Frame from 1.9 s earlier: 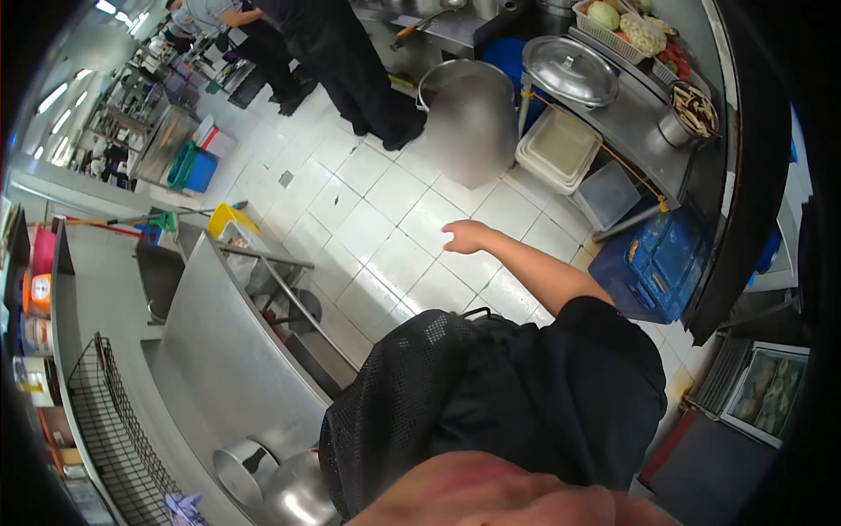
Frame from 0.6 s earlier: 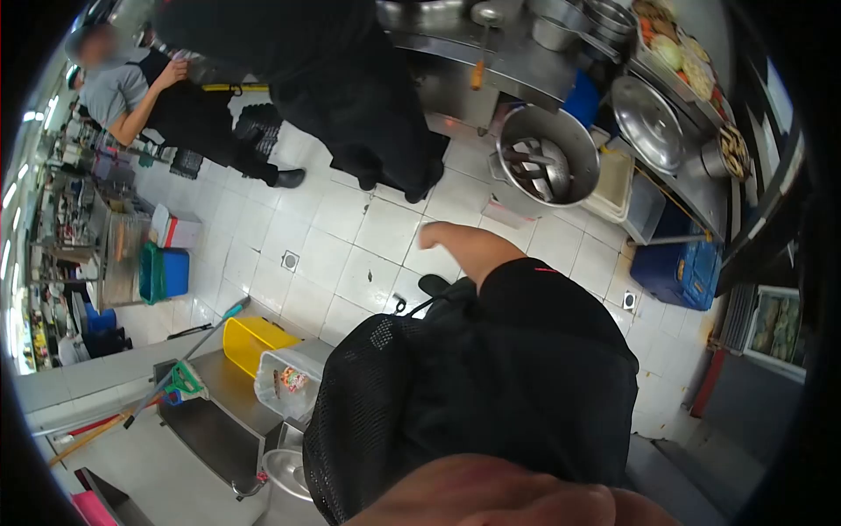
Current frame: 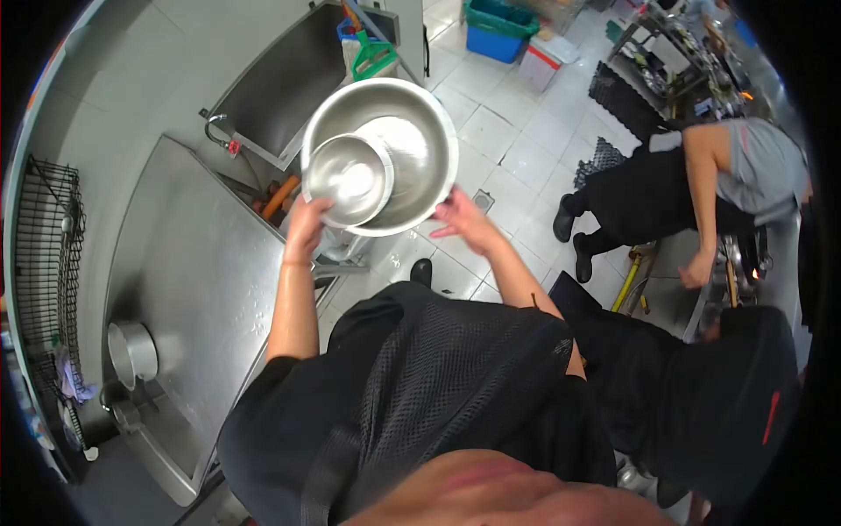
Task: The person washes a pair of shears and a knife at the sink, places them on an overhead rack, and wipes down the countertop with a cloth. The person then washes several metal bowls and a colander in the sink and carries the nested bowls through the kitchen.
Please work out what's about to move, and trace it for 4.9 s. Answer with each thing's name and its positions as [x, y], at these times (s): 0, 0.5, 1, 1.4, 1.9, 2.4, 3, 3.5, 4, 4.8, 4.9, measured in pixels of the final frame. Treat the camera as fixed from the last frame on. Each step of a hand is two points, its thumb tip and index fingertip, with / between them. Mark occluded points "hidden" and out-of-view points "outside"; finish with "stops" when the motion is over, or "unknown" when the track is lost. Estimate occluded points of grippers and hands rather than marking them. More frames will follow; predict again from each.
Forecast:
nested stainless steel bowls: [378, 158] [470, 77] [453, 30] outside outside outside outside outside outside outside outside
left hand: [327, 197]/[328, 181] [427, 80]/[417, 89] [430, 36]/[415, 29] outside outside outside outside outside outside outside outside
right hand: [435, 204]/[432, 187] [500, 103]/[497, 96] [488, 35]/[482, 39] outside outside outside outside outside outside outside outside

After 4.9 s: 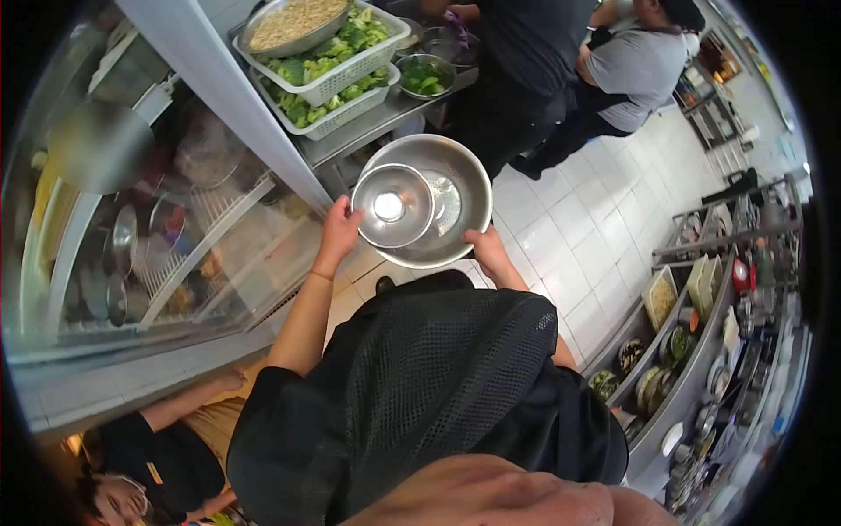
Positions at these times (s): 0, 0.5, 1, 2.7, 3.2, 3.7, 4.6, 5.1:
nested stainless steel bowls: [422, 201] [401, 187] [409, 176] [406, 182] [406, 181] [406, 184] [411, 178] [419, 188]
left hand: [360, 206]/[353, 208] [357, 200]/[345, 203] [354, 178]/[342, 185] [354, 181]/[339, 188] [356, 180]/[339, 188] [355, 181]/[339, 189] [356, 174]/[346, 176] [367, 166]/[357, 160]
right hand: [463, 233]/[460, 217] [444, 216]/[445, 193] [452, 208]/[447, 197] [447, 217]/[446, 206] [448, 215]/[443, 206] [444, 219]/[440, 209] [447, 217]/[446, 203] [446, 231]/[449, 213]

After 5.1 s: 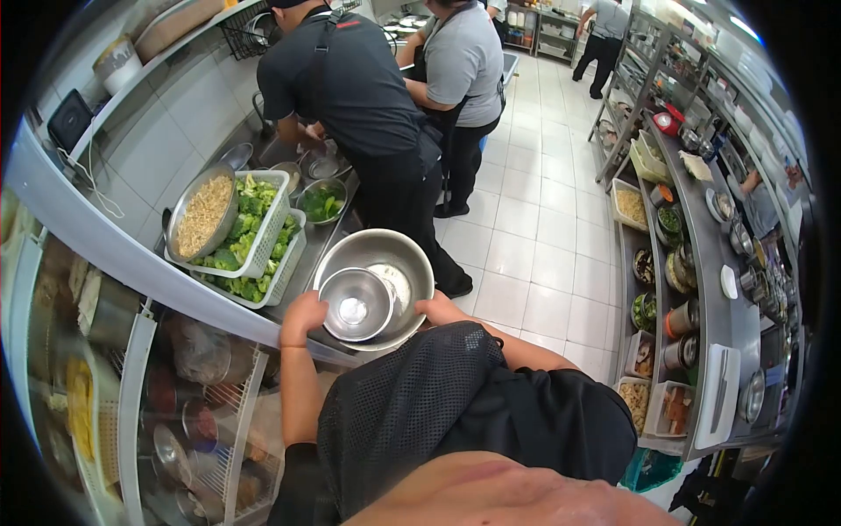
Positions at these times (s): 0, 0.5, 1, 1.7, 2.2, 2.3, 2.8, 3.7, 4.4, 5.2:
left hand: [324, 299]/[316, 299] [325, 297]/[315, 302] [330, 298]/[319, 306] [325, 303]/[324, 303] [326, 300]/[323, 305] [325, 300]/[323, 304] [325, 300]/[322, 307] [326, 304]/[326, 307] [333, 313]/[332, 310] [377, 341]/[380, 345]
right hand: [415, 305]/[409, 291] [411, 303]/[406, 299] [410, 307]/[407, 301] [416, 303]/[413, 291] [415, 299]/[411, 286] [415, 301]/[410, 288] [419, 302]/[414, 290] [415, 297]/[411, 284] [418, 284]/[413, 277] [418, 343]/[407, 344]

